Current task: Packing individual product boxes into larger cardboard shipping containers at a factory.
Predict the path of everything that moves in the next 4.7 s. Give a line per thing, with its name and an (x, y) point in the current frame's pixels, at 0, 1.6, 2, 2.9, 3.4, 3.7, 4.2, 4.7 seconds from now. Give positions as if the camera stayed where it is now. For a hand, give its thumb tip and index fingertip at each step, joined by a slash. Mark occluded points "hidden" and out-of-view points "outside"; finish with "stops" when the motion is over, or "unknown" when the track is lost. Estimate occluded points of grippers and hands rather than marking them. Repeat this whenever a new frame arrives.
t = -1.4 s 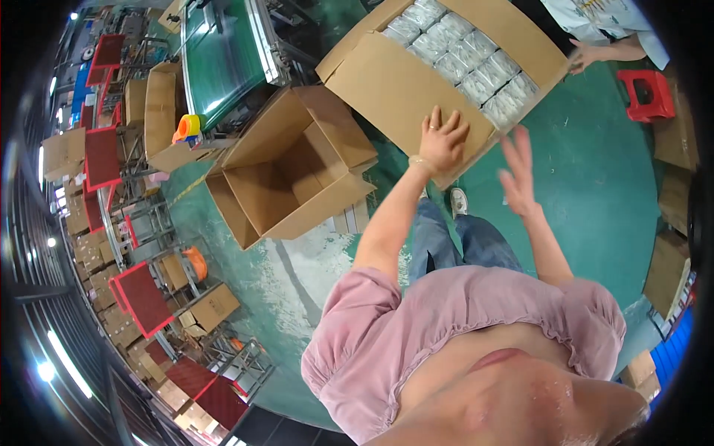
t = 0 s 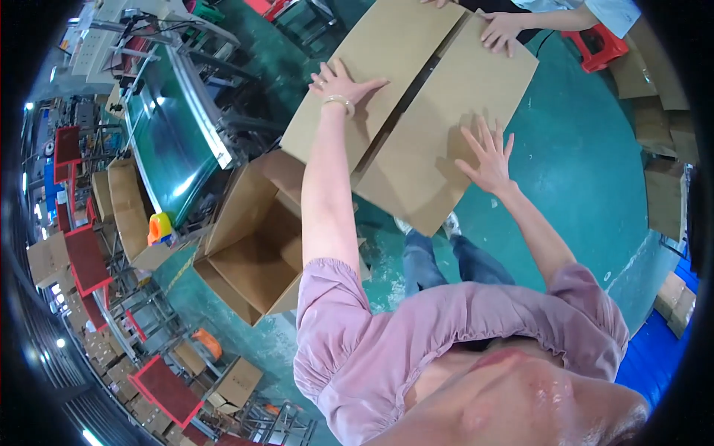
large filled cardboard shipping box: (411, 106) (436, 95) (421, 94) (423, 103) (418, 98) (415, 100) (407, 107) (416, 110)
left hand: (381, 81)/(334, 59) (438, 110)/(426, 89) (439, 99)/(426, 79) (438, 98)/(412, 86) (407, 141)/(376, 133) (412, 135)/(383, 127) (401, 143)/(376, 136) (392, 132)/(363, 124)
right hand: (456, 169)/(457, 134) (440, 6)/(434, 17) (381, 49)/(365, 44) (402, 42)/(379, 32) (449, 35)/(427, 16) (478, 37)/(461, 13) (469, 39)/(453, 26) (468, 29)/(452, 14)

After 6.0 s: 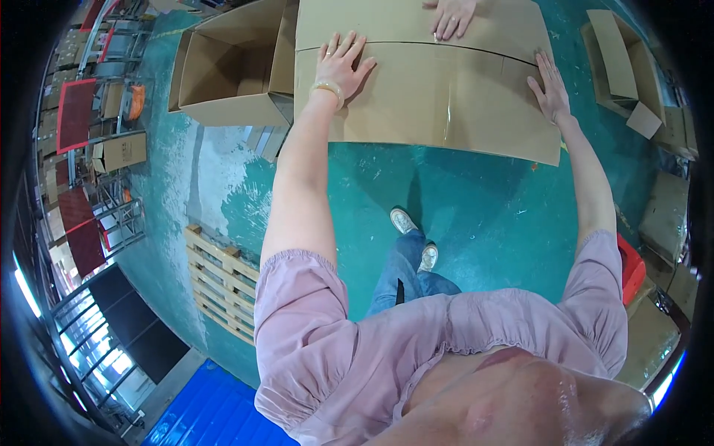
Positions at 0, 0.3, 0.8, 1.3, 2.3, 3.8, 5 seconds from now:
right hand: (530, 77)/(540, 53) (531, 77)/(541, 53) (531, 80)/(539, 56) (529, 79)/(539, 55) (430, 66)/(445, 37) (464, 123)/(485, 93) (529, 100)/(529, 51)

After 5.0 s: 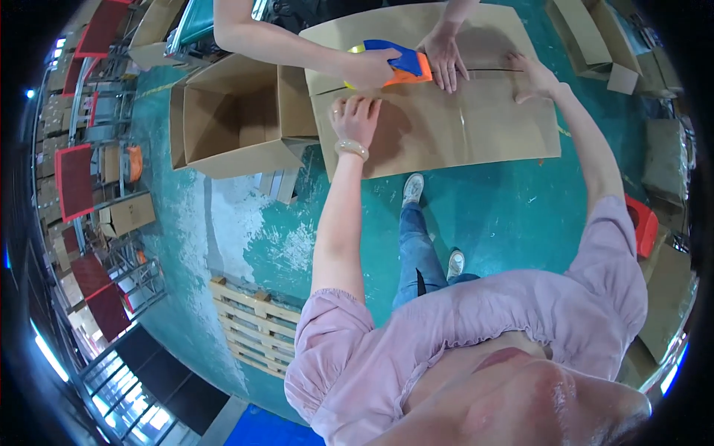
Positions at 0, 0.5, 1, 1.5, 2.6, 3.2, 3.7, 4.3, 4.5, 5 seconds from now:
large filled cardboard shipping box: (433, 84) (422, 87) (423, 86) (423, 84) (422, 85) (418, 85) (423, 84) (429, 80) stops
left hand: (379, 107)/(364, 97) (401, 130)/(367, 99) (399, 123)/(362, 101) (388, 115)/(358, 99) (389, 116)/(365, 102) (388, 117)/(364, 102) (387, 116)/(364, 102) (383, 117)/(360, 103) (379, 119)/(357, 105) unknown

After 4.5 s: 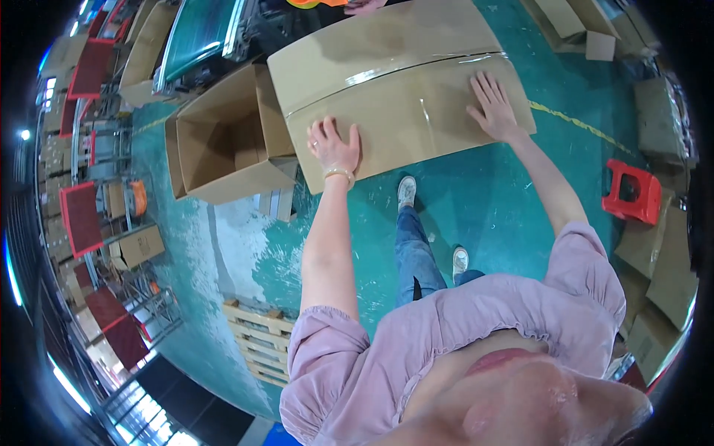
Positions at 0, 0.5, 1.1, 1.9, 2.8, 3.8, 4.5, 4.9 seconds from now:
right hand: (473, 105)/(478, 77) (455, 75)/(461, 46) (384, 94)/(381, 62) (479, 329)/(484, 330) (460, 312)/(462, 309) (458, 315)/(459, 313) (455, 319)/(454, 318) (453, 320)/(452, 319)

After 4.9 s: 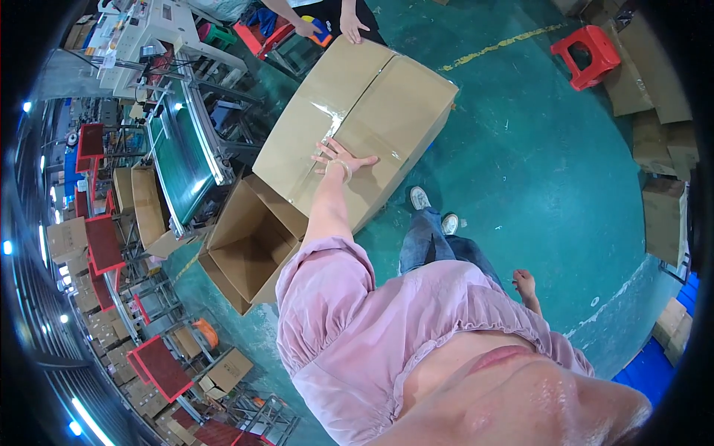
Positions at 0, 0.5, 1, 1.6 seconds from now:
right hand: (515, 272)/(515, 272) (469, 141)/(471, 122) (410, 68)/(424, 73) (448, 94)/(442, 101)

